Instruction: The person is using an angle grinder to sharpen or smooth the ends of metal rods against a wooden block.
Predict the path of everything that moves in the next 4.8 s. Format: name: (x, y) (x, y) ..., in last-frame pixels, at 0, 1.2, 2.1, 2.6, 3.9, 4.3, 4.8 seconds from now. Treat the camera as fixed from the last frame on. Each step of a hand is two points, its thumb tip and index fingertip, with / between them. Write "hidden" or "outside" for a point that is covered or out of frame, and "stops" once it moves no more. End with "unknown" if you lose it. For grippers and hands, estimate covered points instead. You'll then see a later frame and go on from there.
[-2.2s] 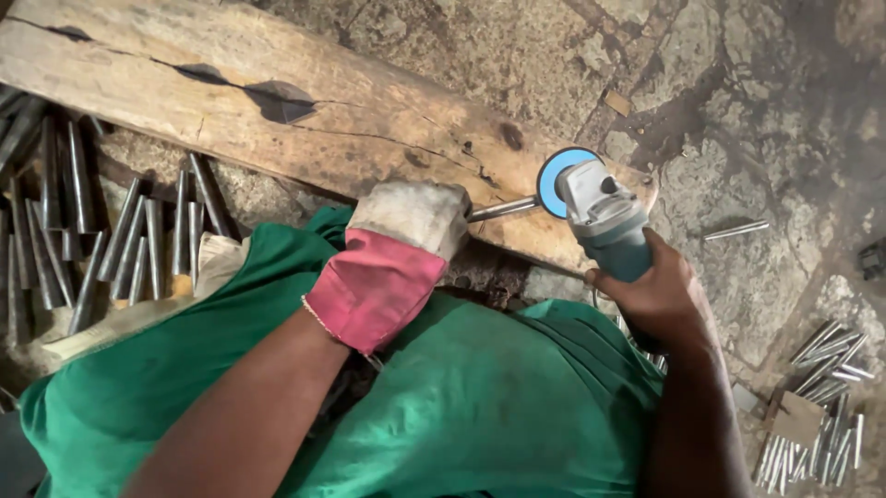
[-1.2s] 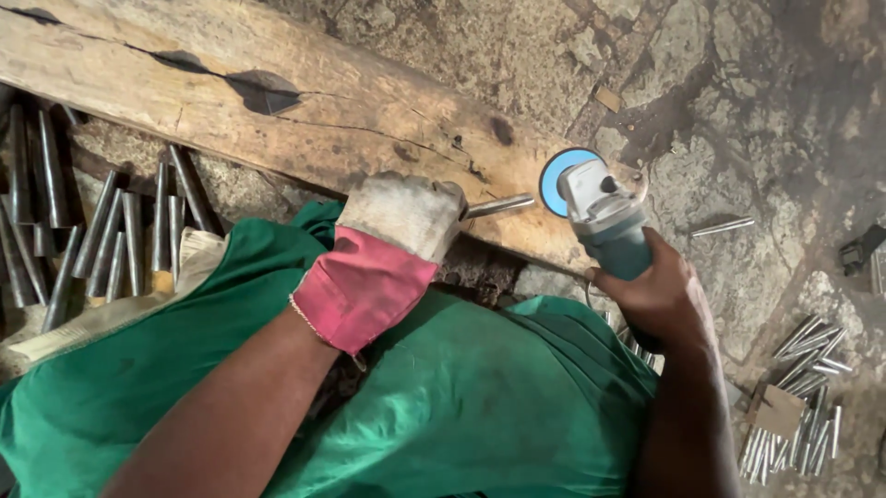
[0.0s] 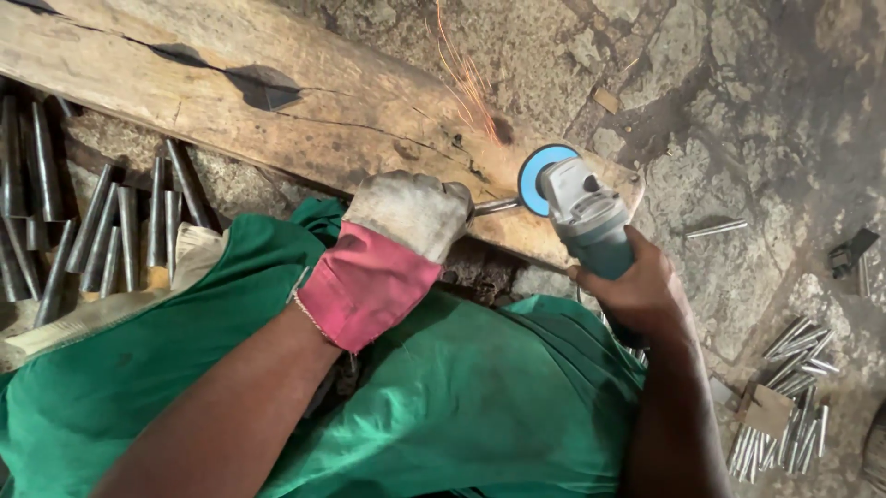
teal and silver angle grinder with blue disc: (591, 221) (615, 216) (585, 220) (589, 219) (559, 213) (588, 204) (562, 212)
shiny steel rod: (490, 208) (494, 211) (485, 204) (486, 206) (473, 200) (483, 197) (475, 197)
left hand: (442, 220)/(439, 207) (461, 227)/(446, 228) (452, 210)/(448, 212) (455, 217)/(449, 215) (444, 202)/(442, 203) stops
right hand: (579, 272)/(605, 236) (599, 269)/(623, 237) (572, 274)/(610, 230) (572, 278)/(618, 231) (550, 270)/(594, 217) (572, 261)/(606, 222) (552, 269)/(587, 222)

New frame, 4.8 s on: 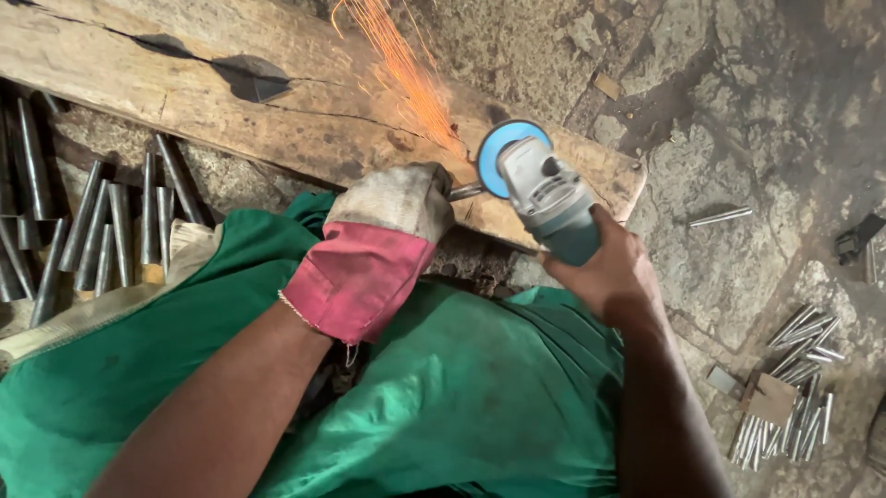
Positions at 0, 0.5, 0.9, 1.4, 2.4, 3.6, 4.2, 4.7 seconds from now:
teal and silver angle grinder with blue disc: (554, 206) (539, 205) (587, 192) (576, 206) (603, 213) (577, 216) (583, 209) (544, 217)
left hand: (435, 196)/(431, 194) (439, 199)/(434, 195) (436, 191)/(434, 195) (427, 210)/(423, 204) (433, 197)/(427, 197) (438, 221)/(433, 207) (440, 223)/(433, 212) (434, 227)/(428, 217)
right hand: (544, 264)/(579, 216) (537, 263)/(583, 207) (566, 248)/(596, 210) (564, 260)/(605, 216) (582, 265)/(619, 226) (566, 270)/(602, 225) (567, 264)/(610, 220) (535, 276)/(580, 222)

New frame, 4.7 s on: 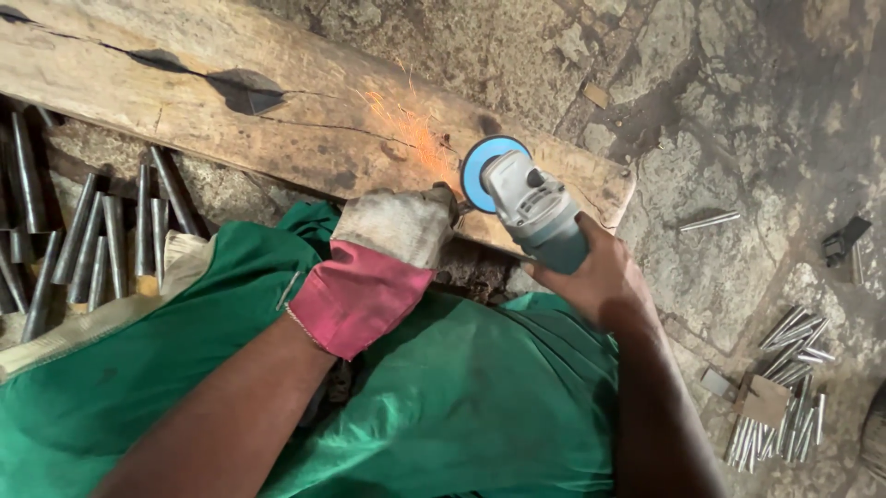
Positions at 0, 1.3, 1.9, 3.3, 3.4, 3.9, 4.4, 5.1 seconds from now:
teal and silver angle grinder with blue disc: (539, 219) (540, 234) (587, 219) (597, 217) (602, 219) (554, 231) (574, 228) (582, 217)
shiny steel rod: (464, 208) (455, 212) (474, 202) (486, 209) (485, 208) (476, 215) (485, 210) (490, 208)
left hand: (430, 230)/(425, 221) (441, 220)/(435, 213) (434, 215)/(429, 212) (442, 221)/(431, 228) (442, 220)/(431, 227) (442, 226)/(432, 225) stops
right hand: (531, 277)/(574, 224) (539, 288)/(587, 229) (574, 272)/(610, 230) (577, 273)/(606, 235) (584, 270)/(611, 234) (548, 281)/(587, 233) (563, 276)/(591, 237) (576, 262)/(604, 225)

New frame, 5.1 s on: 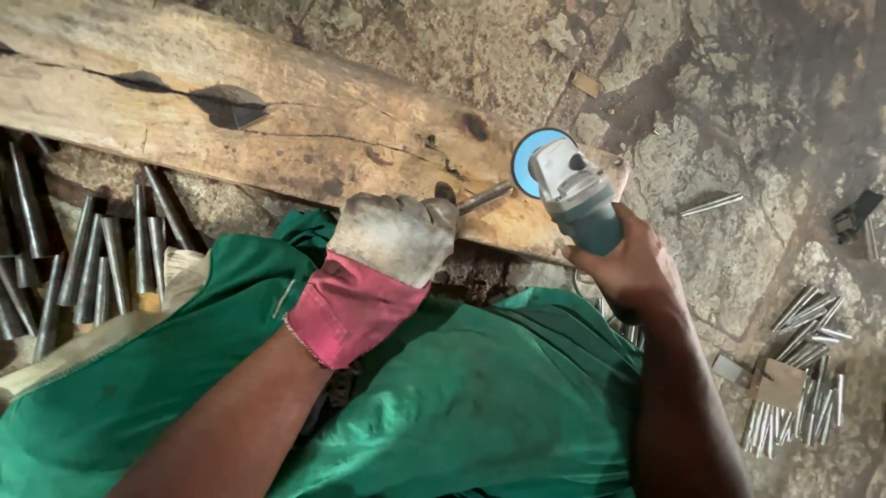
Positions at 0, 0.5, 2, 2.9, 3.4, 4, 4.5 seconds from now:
teal and silver angle grinder with blue disc: (577, 203) (582, 203) (582, 198) (602, 201) (596, 205) (587, 206) (576, 209)

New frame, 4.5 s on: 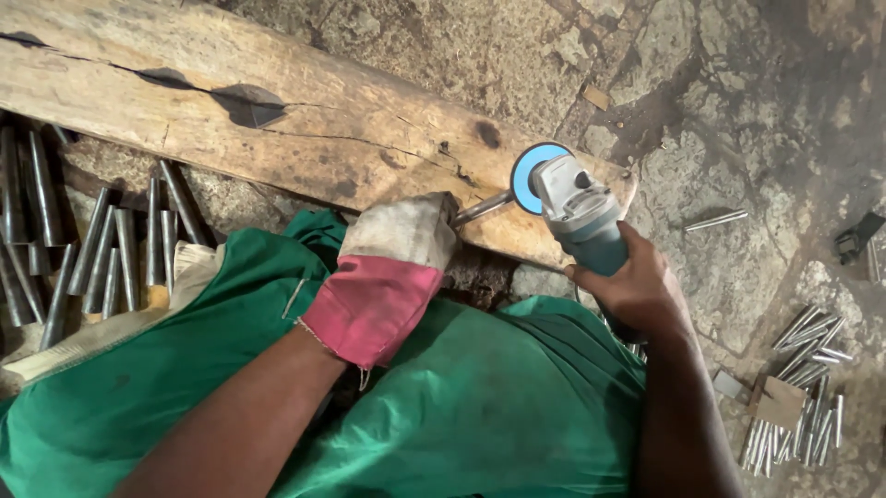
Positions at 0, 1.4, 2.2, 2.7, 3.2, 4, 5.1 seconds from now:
teal and silver angle grinder with blue disc: (581, 219) (585, 221) (581, 212) (557, 217) (551, 221) (558, 230) (592, 219)
right hand: (570, 271)/(598, 226) (575, 274)/(604, 227) (570, 266)/(588, 226) (544, 272)/(592, 218) (540, 274)/(583, 221) (552, 285)/(588, 229) (580, 269)/(604, 231)

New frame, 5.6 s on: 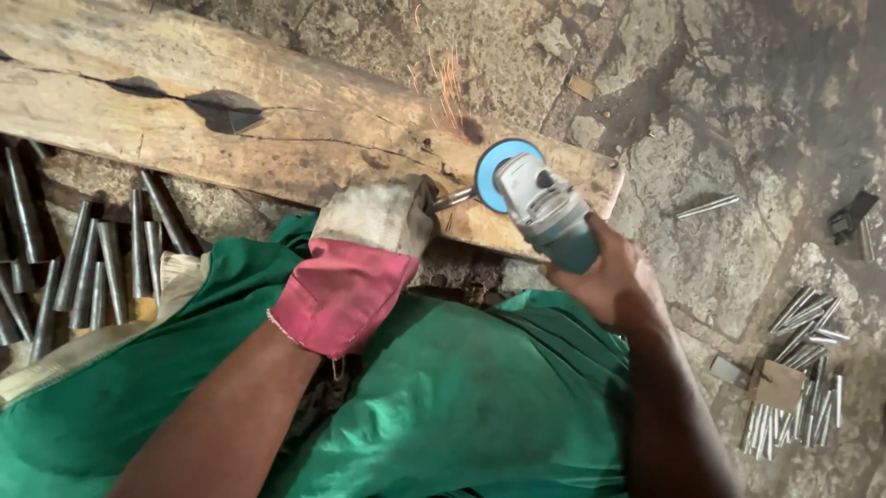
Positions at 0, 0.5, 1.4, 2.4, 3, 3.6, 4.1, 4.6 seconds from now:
teal and silver angle grinder with blue disc: (551, 219) (566, 206) (540, 220) (546, 224) (555, 217) (558, 210) (568, 207) (555, 214)
left hand: (417, 209)/(416, 206) (420, 224)/(411, 207) (427, 229)/(414, 220) (430, 223)/(413, 226) (429, 225)/(412, 223) (423, 225)/(413, 220) stops
right hand: (547, 270)/(595, 213) (556, 266)/(598, 213) (532, 275)/(578, 216) (538, 274)/(584, 219) (544, 269)/(598, 218) stops

